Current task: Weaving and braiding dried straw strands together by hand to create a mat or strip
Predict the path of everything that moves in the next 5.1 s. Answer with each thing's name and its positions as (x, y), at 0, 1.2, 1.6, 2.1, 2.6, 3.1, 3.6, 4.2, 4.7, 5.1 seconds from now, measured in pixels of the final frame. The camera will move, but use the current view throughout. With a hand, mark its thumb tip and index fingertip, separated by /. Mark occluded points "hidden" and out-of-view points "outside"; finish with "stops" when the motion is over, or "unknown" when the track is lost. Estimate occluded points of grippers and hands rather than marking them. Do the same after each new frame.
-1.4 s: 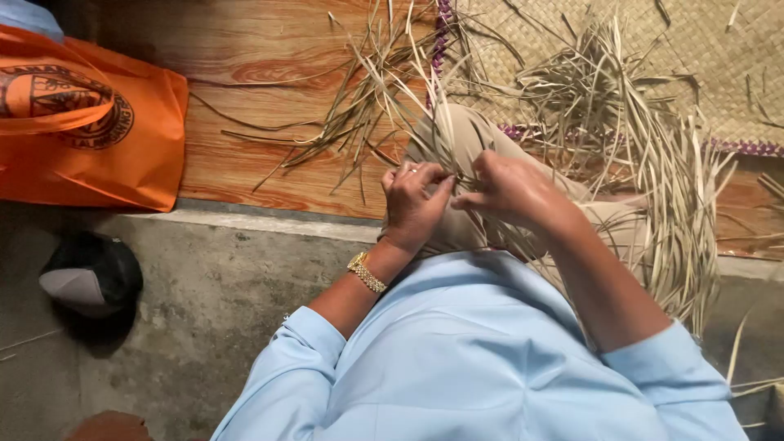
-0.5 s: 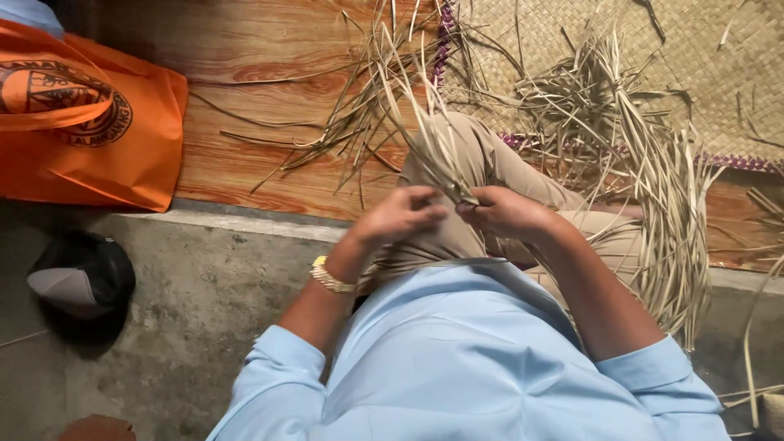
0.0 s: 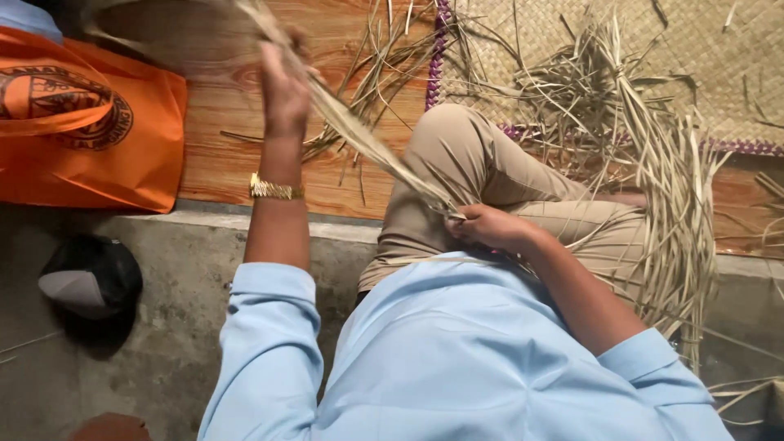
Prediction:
partly braided bunch of straw strands: (448, 211) (449, 194) (452, 187) (481, 194) (473, 207) (476, 208) (492, 208) stops
single dried straw strand: hidden hidden hidden hidden hidden hidden (548, 170) (528, 199) (490, 198) (463, 197)
left hand: (267, 36)/(291, 25) (435, 194)/(429, 191) (428, 184)/(417, 180) (469, 192)/(461, 162) (472, 217)/(466, 206) (477, 216)/(470, 201) (553, 205)/(559, 215) (519, 208)/(532, 200) (389, 128)/(382, 145) (420, 154)/(430, 144)
right hand: (447, 227)/(459, 235) (604, 197)/(601, 197) (685, 319)/(676, 285) (606, 225)/(608, 219) unknown

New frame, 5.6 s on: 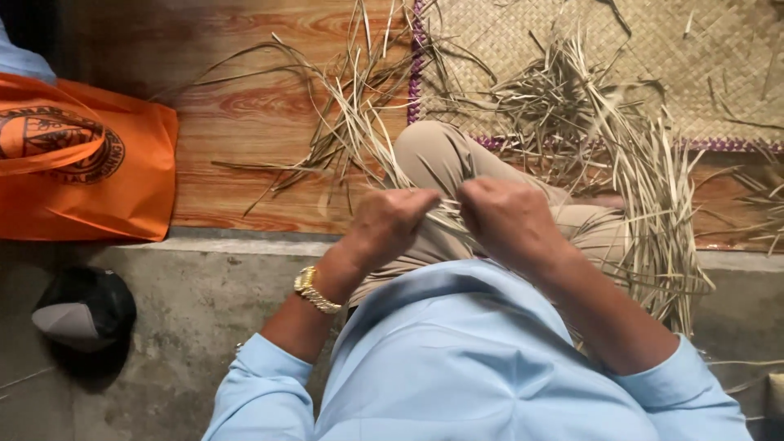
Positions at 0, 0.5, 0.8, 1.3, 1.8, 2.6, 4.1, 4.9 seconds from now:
partly braided bunch of straw strands: (439, 211) (439, 211) (439, 211) (439, 211) (439, 211) (357, 205) (342, 210) (351, 199)
single dried straw strand: (450, 202) (461, 207) (411, 178) (335, 180) (435, 199) (379, 184) (371, 179) (377, 184)
left hand: (415, 214)/(437, 200) (437, 208)/(428, 209) (333, 169)/(330, 168) (211, 143)/(205, 148) (404, 190)/(415, 188) (335, 180)/(342, 184) (350, 169)/(354, 169) (360, 159)/(354, 159)
right hand: (471, 206)/(476, 203) (483, 186)/(481, 186) (505, 194)/(495, 189) (473, 203)/(469, 193) (467, 206)/(463, 200) (437, 194)/(433, 191) (433, 194)/(430, 189) (428, 188)/(427, 186)

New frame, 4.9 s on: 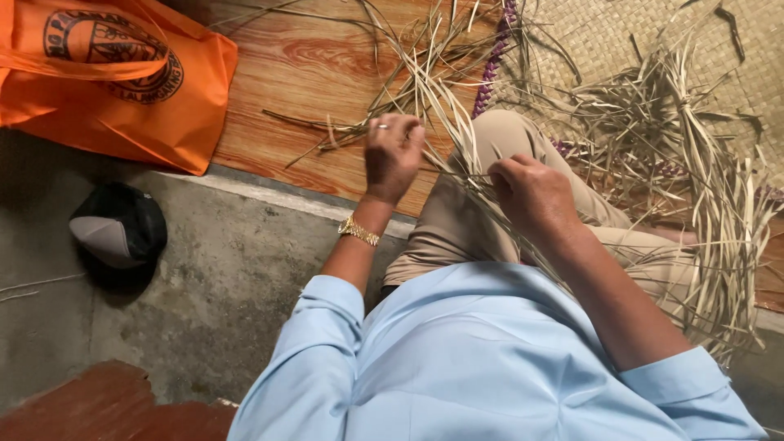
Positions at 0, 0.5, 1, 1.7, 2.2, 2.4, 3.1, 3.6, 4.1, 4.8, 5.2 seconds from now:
left hand: (425, 133)/(418, 132) (471, 184)/(469, 180) (467, 199)/(470, 192) (471, 191)/(474, 186) (471, 195)/(474, 190) (470, 196)/(475, 192) (470, 194)/(472, 191) (470, 182)/(457, 199) (469, 193)/(468, 196) (469, 202)/(469, 197) (469, 194)/(471, 193)
right hand: (493, 179)/(493, 176) (491, 189)/(490, 184) (484, 196)/(484, 193) (493, 195)/(498, 188) (482, 200)/(484, 188) (485, 186)/(485, 188) (489, 203)/(483, 192) (484, 198)/(482, 193) (483, 203)/(478, 197) (478, 208)/(479, 200) (478, 210)/(474, 206)

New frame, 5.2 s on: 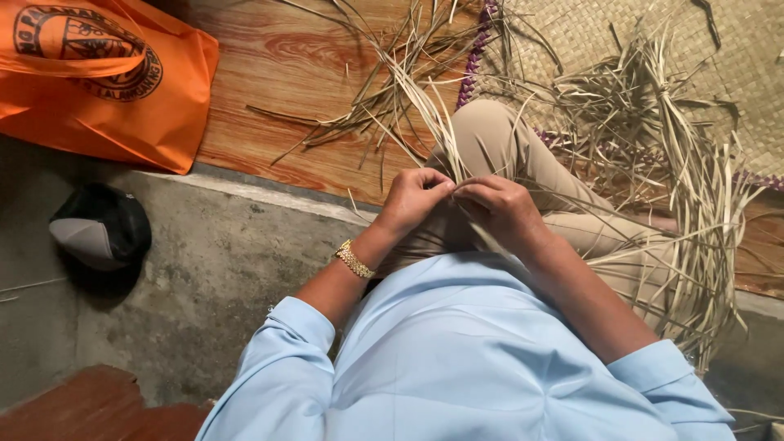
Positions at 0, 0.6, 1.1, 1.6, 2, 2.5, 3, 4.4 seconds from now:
partly braided bunch of straw strands: (457, 185) (457, 184) (460, 194) (464, 191) (469, 191) (468, 193) (465, 192) (467, 198)
left hand: (451, 186)/(454, 184) (455, 184)/(459, 183) (453, 187)/(457, 186) (456, 186)/(459, 182) (466, 191)/(468, 187) (466, 190)/(464, 191) (464, 183)/(462, 192) (469, 189)/(465, 194)
right hand: (459, 200)/(455, 196) (466, 206)/(457, 199) (462, 221)/(466, 219) (474, 193)/(475, 187) (476, 198)/(481, 196) (477, 207)/(481, 198) (479, 208)/(479, 201) (471, 227)/(475, 228)

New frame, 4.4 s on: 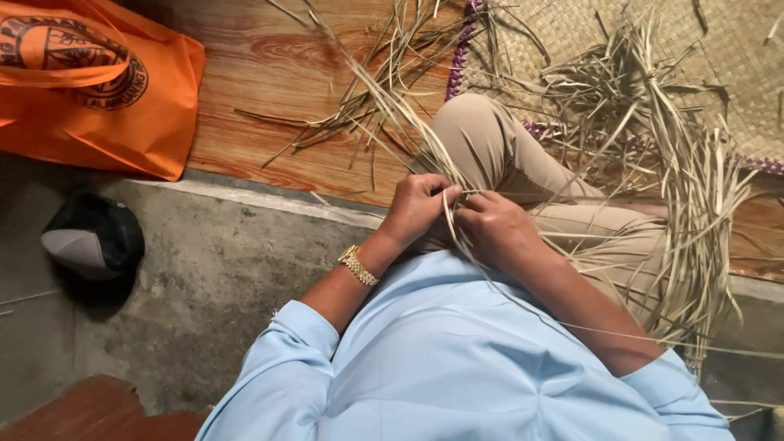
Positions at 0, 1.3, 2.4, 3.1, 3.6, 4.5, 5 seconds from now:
partly braided bunch of straw strands: (456, 194) (455, 190) (459, 185) (451, 172) (458, 174) (445, 167) (455, 165)
left hand: (458, 184)/(454, 190) (444, 184)/(434, 206) (418, 120)/(409, 111) (444, 170)/(440, 176) (453, 173)/(453, 163) (428, 166)/(434, 143) (449, 142)/(442, 144)
right hand: (460, 222)/(464, 222) (472, 212)/(478, 211) (476, 205)/(480, 206) (599, 199)/(595, 199) (486, 172)/(493, 160) (451, 169)/(451, 160) (464, 176)/(464, 170)

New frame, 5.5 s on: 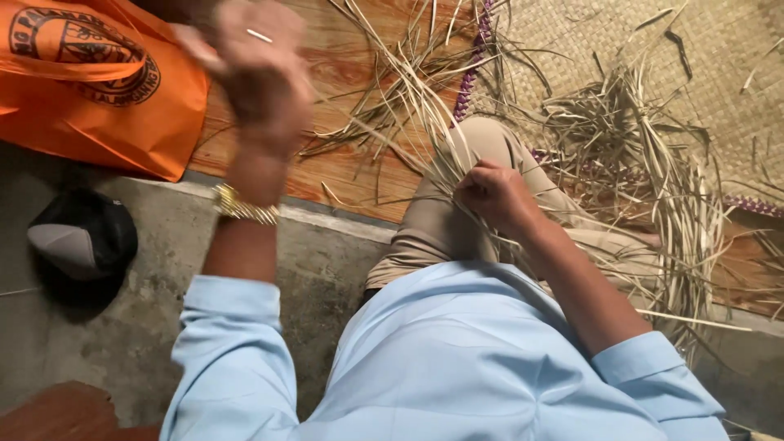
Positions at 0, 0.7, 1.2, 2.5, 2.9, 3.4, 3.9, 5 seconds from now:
partly braided bunch of straw strands: (457, 186) (453, 186) (457, 192) (456, 197) (460, 195) (472, 186) (483, 197) (483, 193)
left hand: (292, 72)/(299, 24) (421, 168)/(417, 171) (452, 198)/(444, 196) (436, 201)/(443, 199) (454, 206)/(448, 202) (466, 199)/(468, 197) (477, 197)/(474, 197) (475, 203)/(483, 193)
right hand: (465, 194)/(460, 191) (464, 189)/(460, 180) (469, 196)/(465, 185) (467, 208)/(463, 187) (470, 200)/(467, 181) (479, 191)/(479, 184) (480, 221)/(483, 215) (488, 200)/(488, 197)

